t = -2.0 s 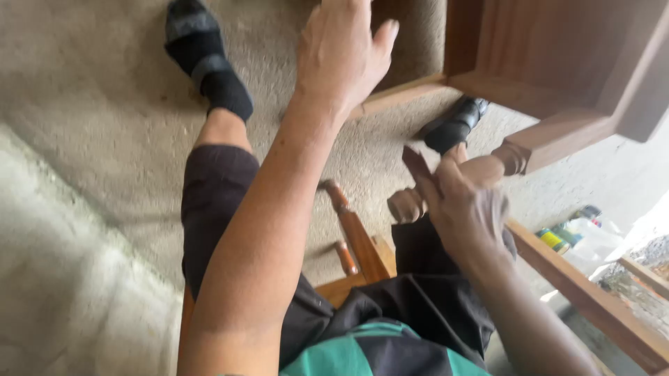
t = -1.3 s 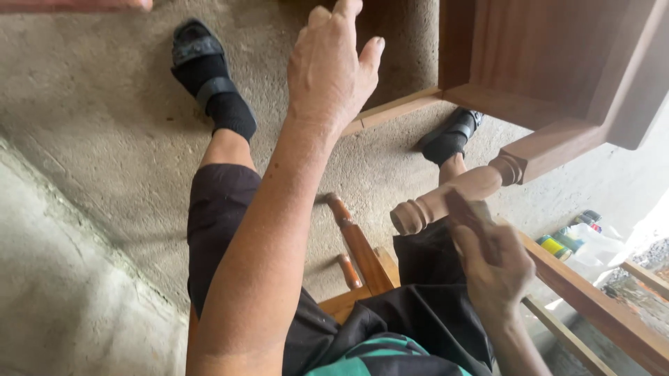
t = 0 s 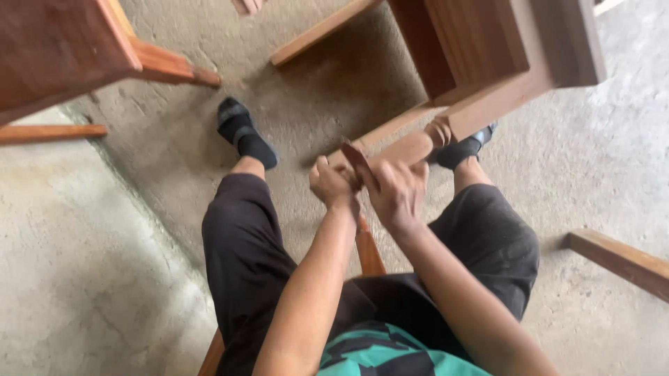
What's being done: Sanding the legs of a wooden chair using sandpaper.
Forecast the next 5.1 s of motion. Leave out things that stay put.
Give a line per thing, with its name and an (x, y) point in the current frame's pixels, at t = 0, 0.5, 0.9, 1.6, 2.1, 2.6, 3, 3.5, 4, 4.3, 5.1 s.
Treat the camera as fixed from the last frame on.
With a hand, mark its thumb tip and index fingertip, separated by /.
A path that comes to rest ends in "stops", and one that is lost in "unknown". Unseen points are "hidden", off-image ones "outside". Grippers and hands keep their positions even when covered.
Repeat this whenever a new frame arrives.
folded reddish sandpaper: (359, 163) (349, 153) (363, 172) (363, 160) (345, 149) (375, 186) (341, 171) (350, 163) (335, 147) (380, 186) (331, 143)
left hand: (319, 152)/(332, 156) (321, 161)/(338, 165) (320, 162)/(330, 160) (319, 156)/(338, 160) (324, 161)/(331, 159) (322, 158)/(325, 152) (334, 152)/(337, 147) (325, 160)/(325, 155) stops
right hand: (360, 165)/(369, 175) (354, 156)/(368, 168) (363, 184)/(376, 197) (359, 168)/(372, 178) (339, 145)/(357, 163) (369, 194)/(385, 202) (348, 171)/(353, 174) (351, 178)/(361, 186) (340, 159)/(347, 166) (373, 196)/(383, 204) (339, 155)/(349, 163)

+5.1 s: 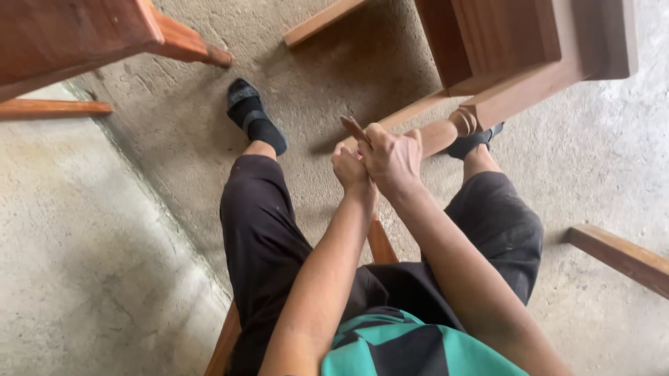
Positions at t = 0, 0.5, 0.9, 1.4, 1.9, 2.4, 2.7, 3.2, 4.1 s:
folded reddish sandpaper: (355, 131) (377, 159) (369, 148) (369, 195) (360, 179) (376, 202) (377, 201) (365, 170) (367, 167)
left hand: (346, 151)/(347, 144) (346, 152)/(343, 145) (341, 148)/(350, 141) (351, 181)/(354, 173) (307, 169)/(285, 143) (282, 170)/(254, 155) (282, 167)/(257, 152) (282, 171)/(256, 160) (276, 174)/(251, 164)
right hand: (363, 143)/(373, 152) (377, 166)/(390, 175) (370, 161)/(378, 166) (386, 215)/(391, 201) (381, 202)/(376, 167) (388, 212)/(389, 183) (391, 207)/(390, 179) (383, 198)/(379, 165) (385, 193)/(383, 162)

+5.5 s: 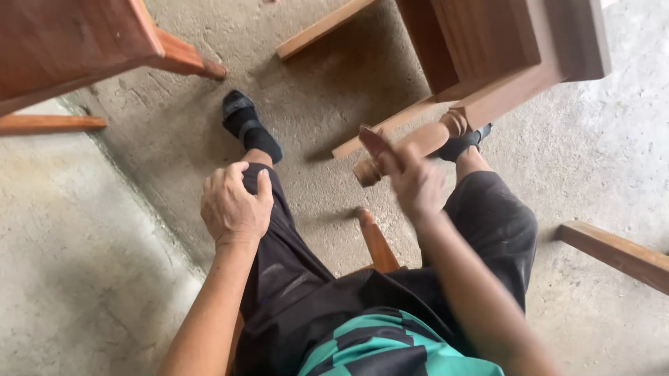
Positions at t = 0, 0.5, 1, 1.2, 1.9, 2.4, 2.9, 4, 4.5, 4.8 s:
folded reddish sandpaper: (378, 148) (427, 101) (374, 145) (409, 121) (395, 156) (379, 133) (391, 164) (355, 162) (343, 153) (377, 168)
left hand: (263, 174)/(244, 168) (262, 171)/(240, 166) (263, 172)/(241, 169) (260, 173)/(238, 170) (267, 173)/(245, 170) (281, 172)/(260, 171) (273, 169)/(251, 169) (254, 171)/(232, 170) (262, 177)/(240, 176) (261, 172)/(235, 168)
right hand: (386, 157)/(403, 158) (422, 113)/(429, 120) (379, 147)/(396, 151) (409, 118)/(425, 130) (398, 160)/(411, 173) (382, 146)/(396, 163) (389, 176)/(403, 186) (356, 173)/(372, 173) (349, 153)/(355, 152) (375, 191)/(388, 192)

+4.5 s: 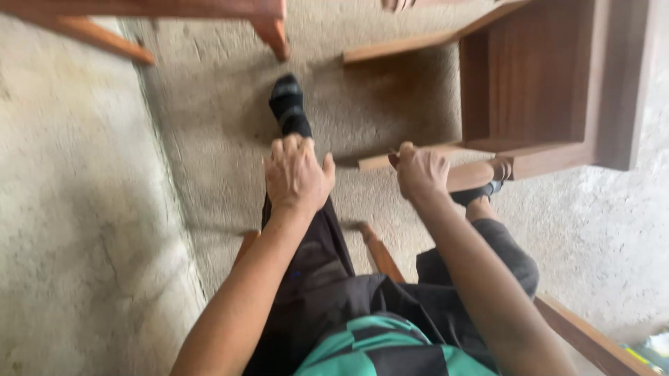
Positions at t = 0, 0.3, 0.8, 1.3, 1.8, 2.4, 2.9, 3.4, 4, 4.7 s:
folded reddish sandpaper: (395, 159) (435, 180) (418, 161) (411, 145) (428, 169) (429, 170) (442, 194) (420, 147) (416, 150) (419, 134)
right hand: (401, 160)/(407, 162) (428, 199)/(436, 205) (419, 169)/(433, 181) (412, 151)/(422, 160) (427, 177)/(435, 188) (429, 179)/(437, 195) (435, 204)/(441, 214) (420, 157)/(433, 173) (416, 157)/(427, 171) (420, 143)/(430, 157)

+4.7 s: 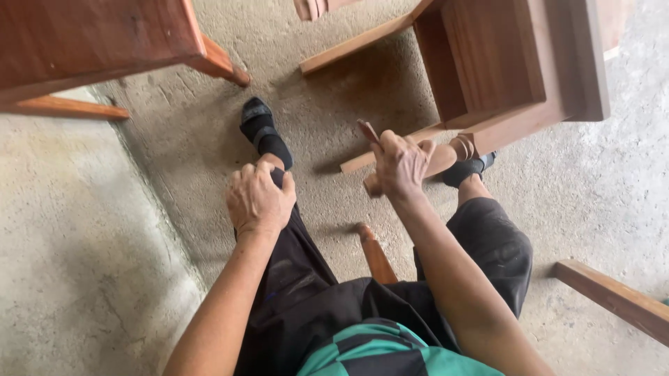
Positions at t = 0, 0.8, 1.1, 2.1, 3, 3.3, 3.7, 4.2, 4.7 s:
folded reddish sandpaper: (369, 134) (364, 159) (356, 150) (427, 169) (374, 160) (380, 154) (369, 165) (384, 154) (392, 141)
left hand: (289, 177)/(266, 173) (280, 172)/(259, 169) (280, 175)/(259, 173) (337, 157)/(326, 139) (351, 174)/(379, 193) (350, 168)/(374, 187) (353, 172)/(390, 183) (356, 173)/(391, 181) (358, 173)/(384, 179)
right hand: (373, 142)/(385, 154) (364, 163)/(374, 175) (360, 154)/(373, 169) (419, 182)/(432, 199) (373, 161)/(391, 163) (376, 159)/(395, 161) (368, 167)/(384, 166) (381, 159)/(398, 173) (390, 147)/(406, 161)

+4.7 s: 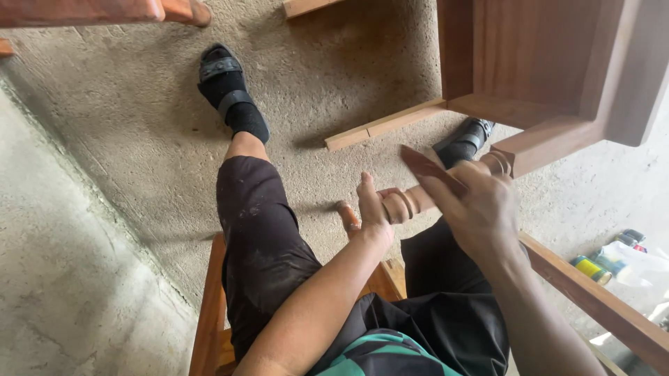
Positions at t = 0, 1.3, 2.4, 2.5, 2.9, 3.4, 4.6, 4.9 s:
folded reddish sandpaper: (429, 169) (406, 184) (395, 183) (394, 179) (384, 187) (384, 183) (411, 180) (424, 191)
left hand: (361, 178)/(390, 186) (365, 181)/(401, 192) (360, 179)/(397, 192) (361, 178)/(401, 197) (355, 182)/(388, 189) (352, 186)/(357, 186) (357, 177)/(379, 187) (359, 179)/(372, 187)
right hand: (427, 180)/(442, 196) (397, 193)/(417, 206) (396, 187)/(418, 198) (392, 187)/(411, 196) (372, 191)/(394, 185) (383, 188)/(406, 186) (411, 189)/(428, 213) (426, 201)/(440, 222)

